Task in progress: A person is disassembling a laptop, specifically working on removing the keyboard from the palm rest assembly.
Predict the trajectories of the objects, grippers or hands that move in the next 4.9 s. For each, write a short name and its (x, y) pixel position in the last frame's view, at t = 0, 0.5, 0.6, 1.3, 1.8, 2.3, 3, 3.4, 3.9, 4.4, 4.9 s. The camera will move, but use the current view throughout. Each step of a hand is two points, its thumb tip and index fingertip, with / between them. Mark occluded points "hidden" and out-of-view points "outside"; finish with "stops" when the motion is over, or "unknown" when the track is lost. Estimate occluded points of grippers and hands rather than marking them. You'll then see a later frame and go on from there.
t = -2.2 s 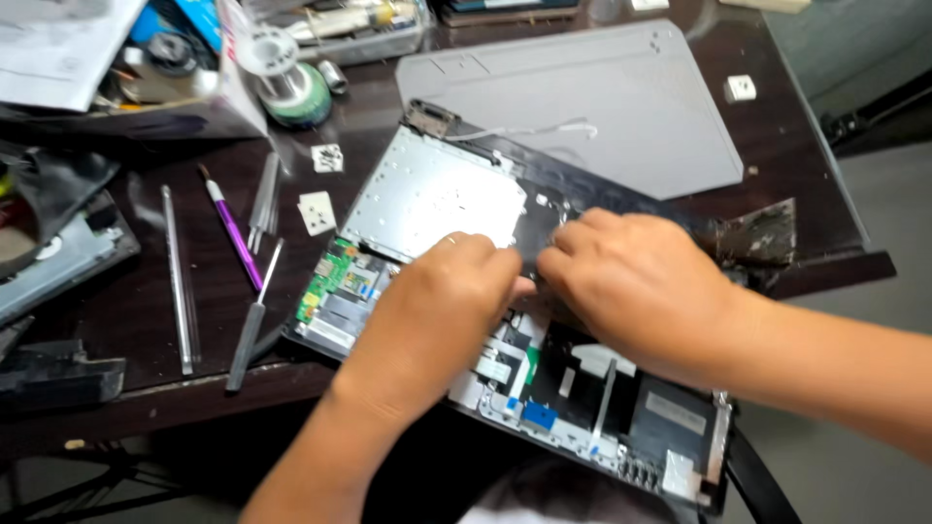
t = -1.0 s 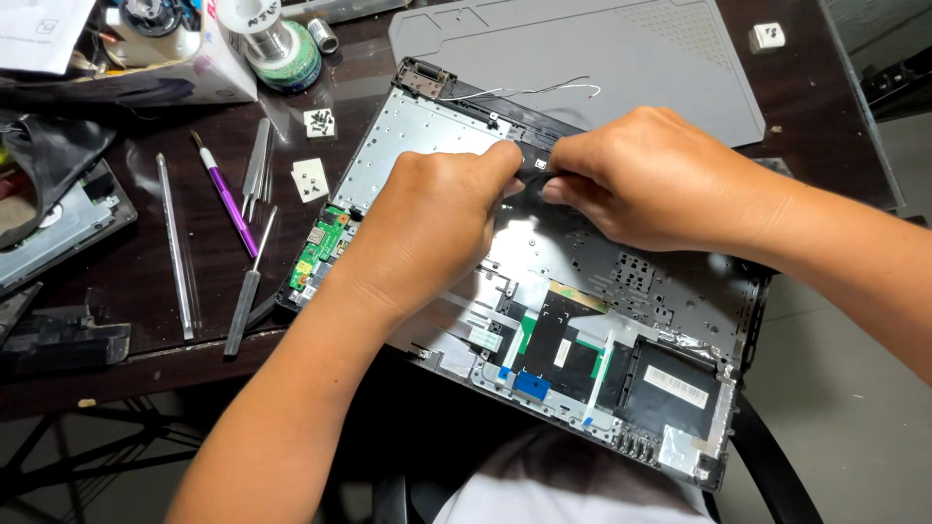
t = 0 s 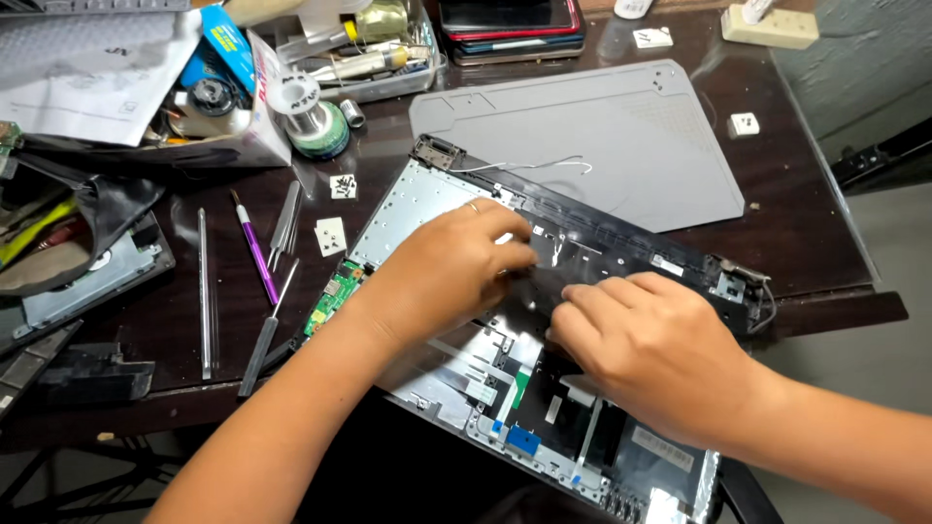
black plastic insulating sheet: (597, 277) (573, 265) (574, 267) (636, 246) (630, 241) (627, 239) (632, 195) (633, 199) (643, 188) (679, 160) (597, 235)
left hand: (524, 288)/(532, 258) (505, 271)/(498, 272) (528, 262)/(503, 263) (539, 222)/(504, 220) (533, 210)/(501, 211) (548, 245)/(556, 229) (542, 213)/(540, 200) (542, 210)/(542, 200) (550, 197)/(547, 182) (563, 162)/(559, 146) (491, 224)/(506, 203)
right hand: (585, 322)/(591, 340) (588, 278)/(617, 279) (592, 268)/(618, 265) (593, 239)/(632, 239) (585, 226)/(614, 234) (618, 228)/(637, 218) (619, 177)/(636, 171) (626, 182)/(650, 183) (636, 172)/(673, 170) (673, 187)/(691, 160) (668, 236)/(629, 236)

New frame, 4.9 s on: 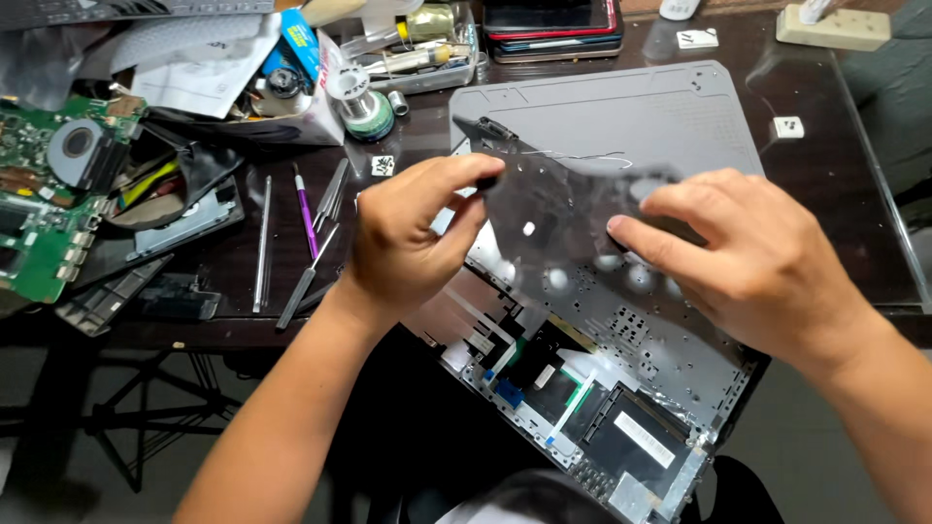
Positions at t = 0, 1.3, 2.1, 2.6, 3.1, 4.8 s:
black plastic insulating sheet: (590, 218) (658, 190) (630, 184) (615, 189) (601, 194) outside
left hand: (490, 200)/(502, 180) (444, 238)/(452, 214) (305, 285)/(297, 297) (296, 300)/(319, 294) (331, 301)/(333, 271) unknown
right hand: (668, 228)/(624, 224) (773, 193)/(737, 186) (738, 188)/(700, 167) unknown

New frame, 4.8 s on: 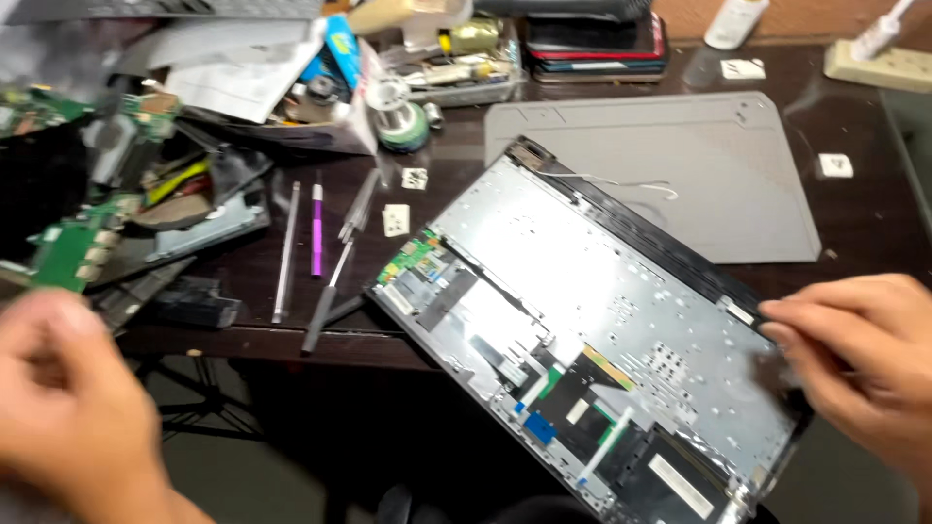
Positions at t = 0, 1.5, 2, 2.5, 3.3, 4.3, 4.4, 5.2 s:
silver craft knife: hidden hidden hidden hidden hidden (201, 169) (294, 166) (718, 278)
green laptop motherboard with fan: (73, 189) (73, 189) (73, 189) (73, 189) (87, 191) (110, 185) (106, 187) (93, 187)

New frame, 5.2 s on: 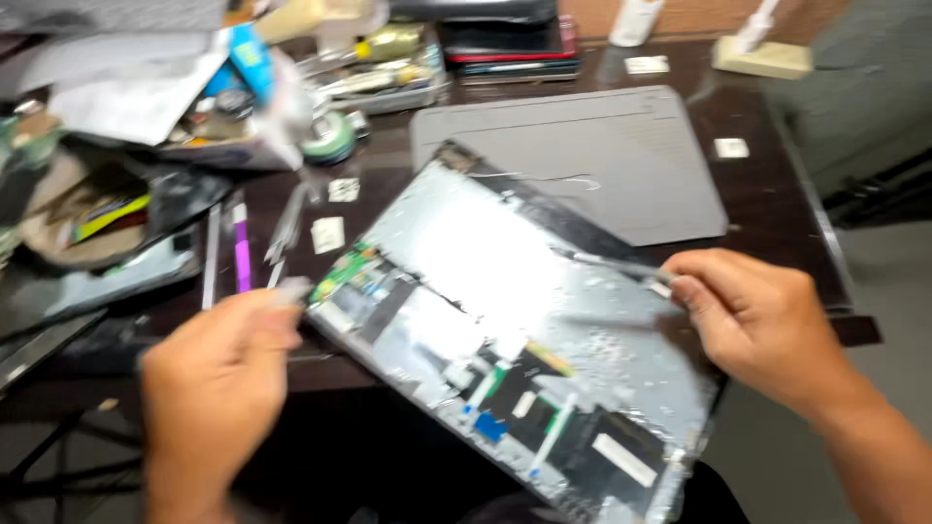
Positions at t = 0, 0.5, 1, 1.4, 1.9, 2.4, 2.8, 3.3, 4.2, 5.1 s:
laptop palm rest assembly: (527, 332) (527, 332) (527, 332) (527, 332) (527, 332) (527, 332) (515, 336) (522, 350) (648, 233) (617, 313)
silver craft knife: (633, 268) (684, 284) (697, 303) (682, 321) (717, 300) (744, 283) (781, 358) (720, 392) hidden (729, 251)
small translucent knife cap: (291, 291) (244, 282) (249, 236) (253, 219) (256, 221) stops
left hand: (294, 318)/(310, 303) (223, 298)/(239, 266) (238, 259)/(238, 242) (238, 229)/(247, 218) (244, 243)/(250, 246) (273, 239)/(271, 228) (353, 289)/(338, 265) (335, 255)/(334, 245) (396, 332)/(407, 342) (416, 434)/(425, 395)
right hand: (682, 283)/(666, 279) (726, 297)/(706, 300) (711, 324)/(701, 304) (711, 338)/(711, 328) (709, 308)/(699, 296) (768, 301)/(758, 274) (809, 374)/(792, 368) (734, 413)/(711, 408) (811, 192)/(807, 185) (746, 261)/(741, 255)

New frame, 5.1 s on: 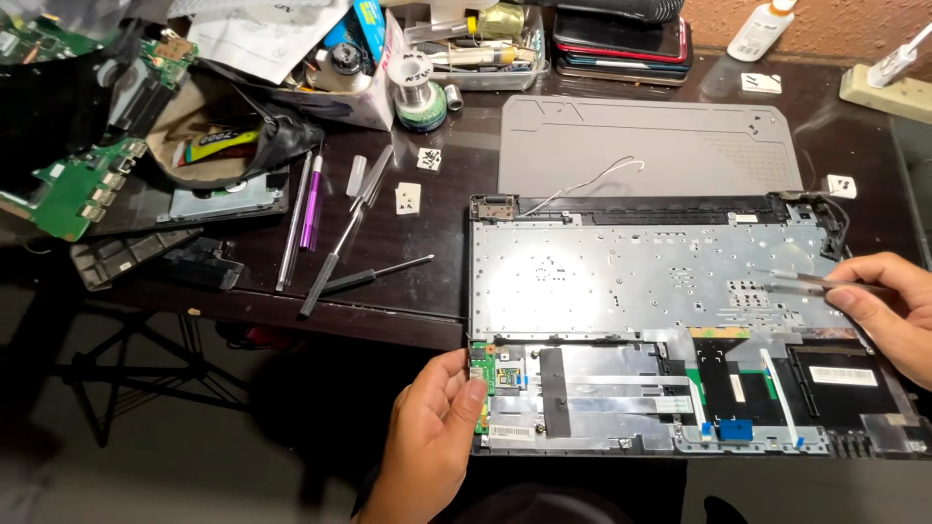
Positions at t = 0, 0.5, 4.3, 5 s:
silver craft knife: (815, 281) (802, 296) hidden hidden
left hand: (483, 384)/(492, 354) (475, 383)/(470, 337) (467, 263)/(490, 280) (463, 273)/(488, 303)

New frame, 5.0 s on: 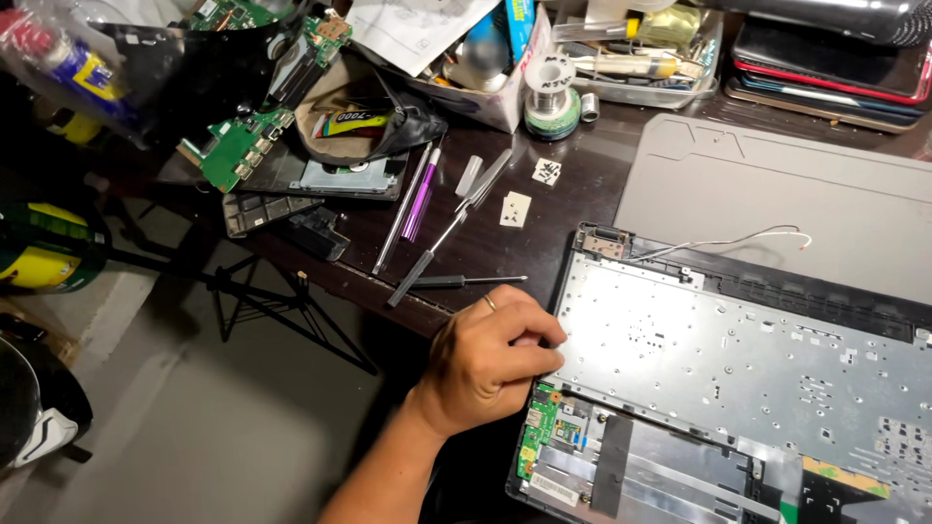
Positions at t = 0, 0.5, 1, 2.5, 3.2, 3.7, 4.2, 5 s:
left hand: (536, 331)/(556, 369) (520, 333)/(534, 371) (516, 339)/(542, 343) (510, 347)/(533, 361) (514, 347)/(533, 361) (513, 345)/(532, 360) (506, 346)/(533, 360) (505, 349)/(532, 361)

